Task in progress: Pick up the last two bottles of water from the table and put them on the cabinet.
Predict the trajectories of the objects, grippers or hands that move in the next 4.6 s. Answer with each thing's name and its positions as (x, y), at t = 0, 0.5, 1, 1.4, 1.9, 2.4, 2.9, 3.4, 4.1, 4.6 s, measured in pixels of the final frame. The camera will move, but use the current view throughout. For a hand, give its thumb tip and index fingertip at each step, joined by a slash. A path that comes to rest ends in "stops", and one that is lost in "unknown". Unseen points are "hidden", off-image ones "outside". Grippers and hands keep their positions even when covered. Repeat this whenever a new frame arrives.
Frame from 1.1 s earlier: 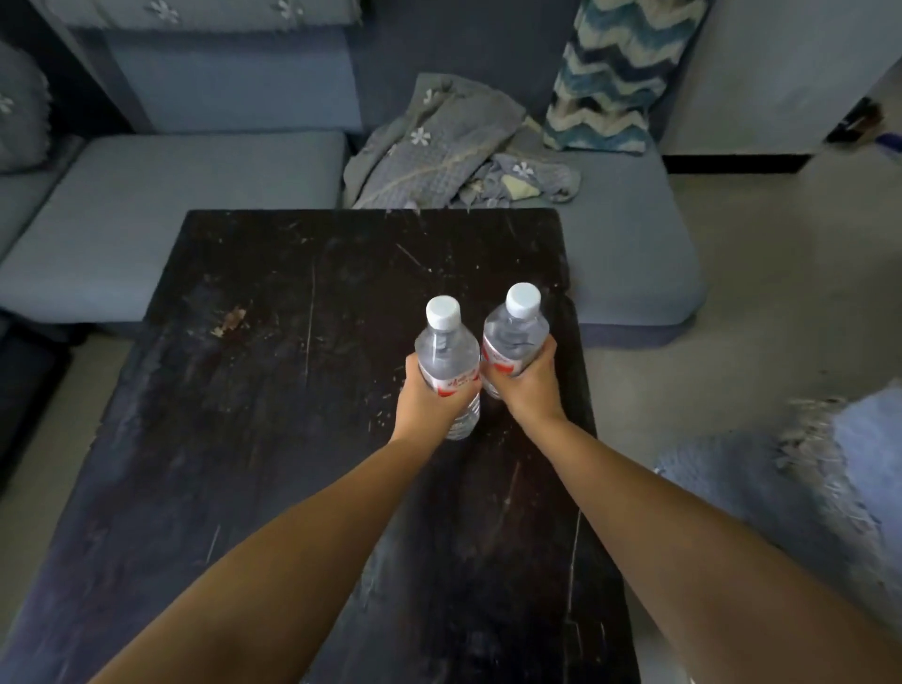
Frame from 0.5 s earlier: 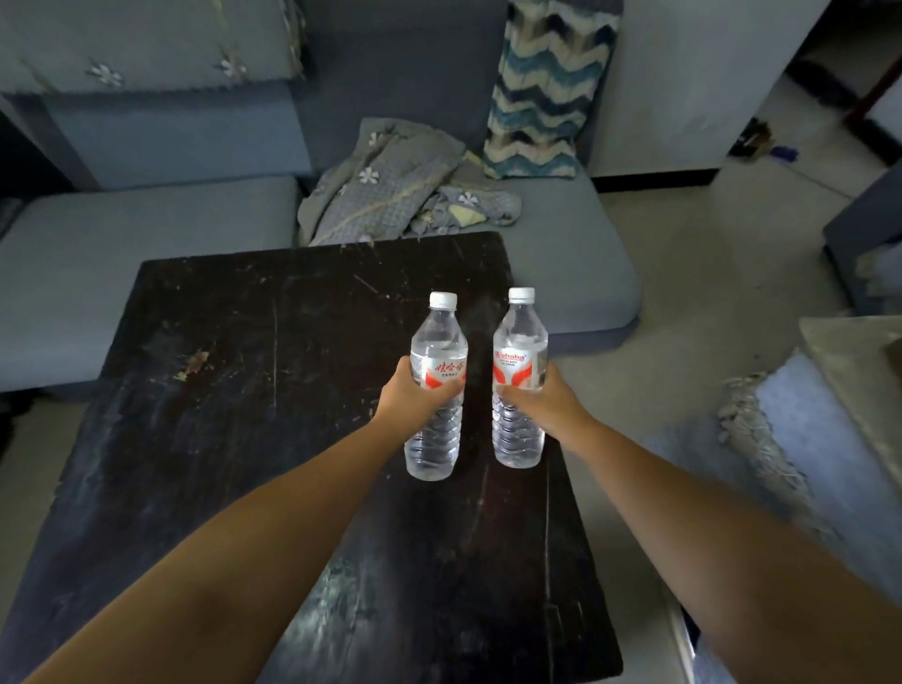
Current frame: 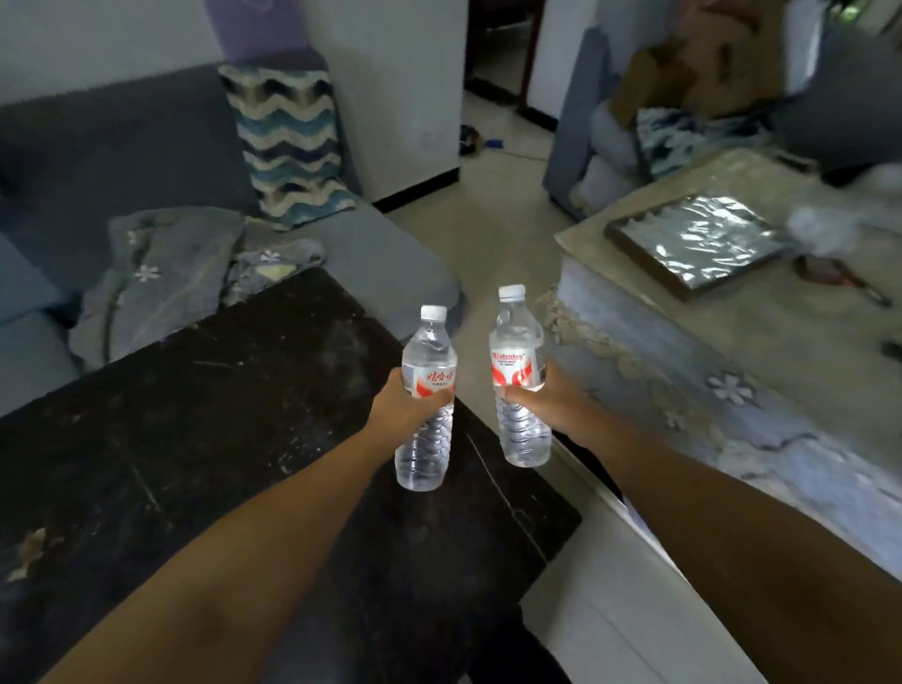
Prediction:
clear water bottle with red and white label: (427, 399) (706, 496) outside outside hidden hidden hidden hidden hidden hidden
clear water bottle with red and white label: (519, 377) (855, 586) outside hidden hidden hidden hidden hidden hidden hidden
left hand: (455, 392)/(433, 383) (748, 516)/(739, 494) outside unknown
right hand: (497, 394)/(511, 375) (805, 581)/(835, 561) outside unknown

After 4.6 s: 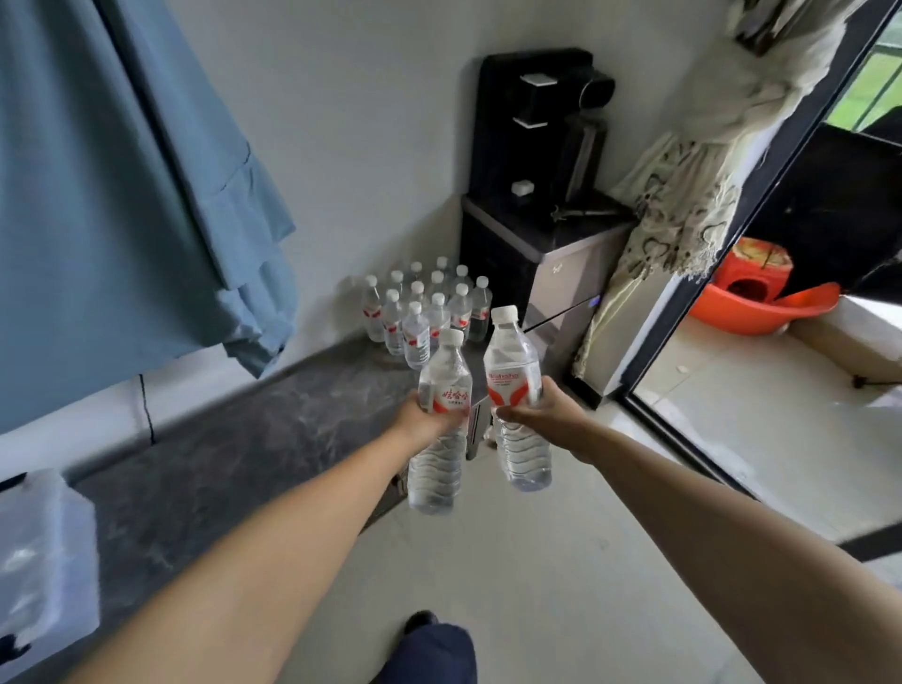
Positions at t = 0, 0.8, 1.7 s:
clear water bottle with red and white label: (441, 422) (451, 315) (457, 335)
clear water bottle with red and white label: (517, 399) (506, 294) (481, 329)
left hand: (473, 410)/(459, 405) (468, 305)/(448, 304) (470, 334)/(451, 330)
right hand: (494, 413)/(505, 392) (495, 302)/(502, 296) (471, 337)/(481, 326)

